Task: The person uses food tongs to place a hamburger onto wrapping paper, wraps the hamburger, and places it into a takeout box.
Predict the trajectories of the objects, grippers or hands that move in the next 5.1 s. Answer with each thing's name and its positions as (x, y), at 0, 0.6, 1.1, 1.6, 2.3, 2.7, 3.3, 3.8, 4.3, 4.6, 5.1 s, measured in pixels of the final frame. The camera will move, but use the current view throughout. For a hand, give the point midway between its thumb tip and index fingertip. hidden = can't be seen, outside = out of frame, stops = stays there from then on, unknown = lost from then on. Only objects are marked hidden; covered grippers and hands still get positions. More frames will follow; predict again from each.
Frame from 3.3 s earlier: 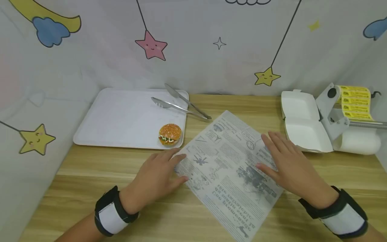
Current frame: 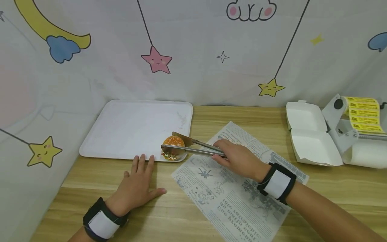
metal food tongs: (196, 147) (199, 145) (241, 153) (271, 172) (276, 175) (265, 157) (208, 124) (183, 121) (181, 122) (173, 125) (171, 128)
sesame bun hamburger: (173, 148) (174, 146) (209, 149) (239, 164) (240, 169) stops
right hand: (209, 152) (213, 154) (254, 164) (287, 184) (290, 186) (281, 168) (226, 132) (197, 122) (192, 124) (186, 132) (178, 138)

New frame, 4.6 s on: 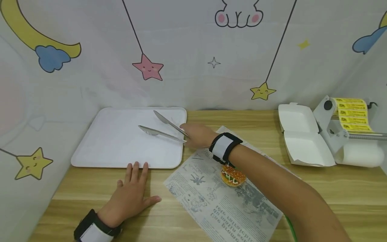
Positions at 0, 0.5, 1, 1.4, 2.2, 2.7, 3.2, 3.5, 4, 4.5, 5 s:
left hand: (152, 180) (152, 180) (152, 180) (152, 180) (153, 179) (164, 174) (208, 143) (219, 136) (218, 138) (222, 128) (230, 153)
right hand: (180, 137) (172, 143) (179, 143) (178, 141) (255, 157) (274, 189) stops

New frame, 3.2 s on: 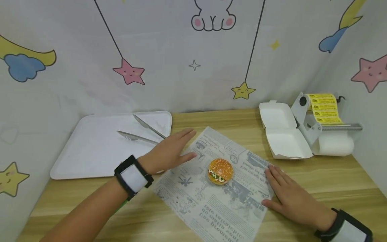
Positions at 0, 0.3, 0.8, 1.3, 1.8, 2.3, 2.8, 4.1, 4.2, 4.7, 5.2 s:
newsprint-patterned wrapping paper: (217, 187) (217, 187) (218, 186) (218, 186) (218, 187) (223, 188) (224, 189) (225, 184) (225, 183) (222, 176) (222, 173)
left hand: (192, 144) (204, 137) (204, 139) (206, 129) (214, 152) (213, 188) (213, 186) (218, 179) (218, 179) (215, 168) (213, 161)
right hand: (258, 185) (258, 185) (258, 186) (258, 186) (258, 186) (258, 186) (245, 195) (237, 196) (239, 187) (231, 168) (230, 160)

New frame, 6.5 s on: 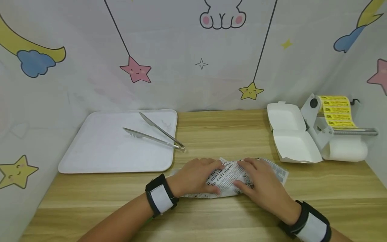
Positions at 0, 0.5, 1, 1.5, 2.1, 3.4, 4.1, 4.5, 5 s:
newsprint-patterned wrapping paper: (227, 177) (229, 178) (229, 178) (229, 178) (228, 179) (220, 178) (223, 180) (223, 181) (217, 181)
left hand: (219, 179) (219, 179) (218, 179) (219, 179) (219, 180) (216, 176) (215, 173) (214, 174) (200, 163)
right hand: (232, 172) (257, 195) (250, 179) (244, 174) (240, 175) (228, 179) (227, 172) (223, 177) (224, 177)

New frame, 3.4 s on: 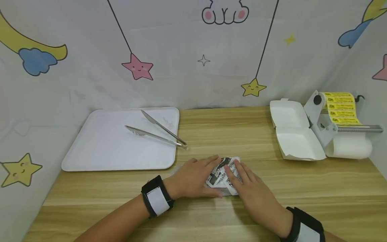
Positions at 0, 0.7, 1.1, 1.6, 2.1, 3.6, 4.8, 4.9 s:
left hand: (218, 174) (217, 171) (216, 171) (202, 161) (185, 166) (215, 168) (220, 171) (221, 171)
right hand: (230, 177) (229, 170) (225, 175) (226, 174) (227, 174) (228, 177) (229, 163) (230, 161)

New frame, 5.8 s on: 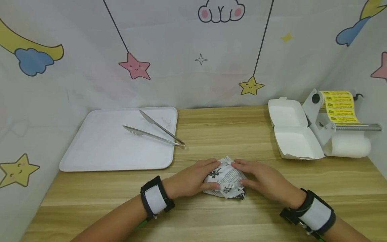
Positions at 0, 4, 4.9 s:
yellow sticker label: hidden (346, 122) (235, 158)
right hand: (231, 171) (333, 120) (232, 163)

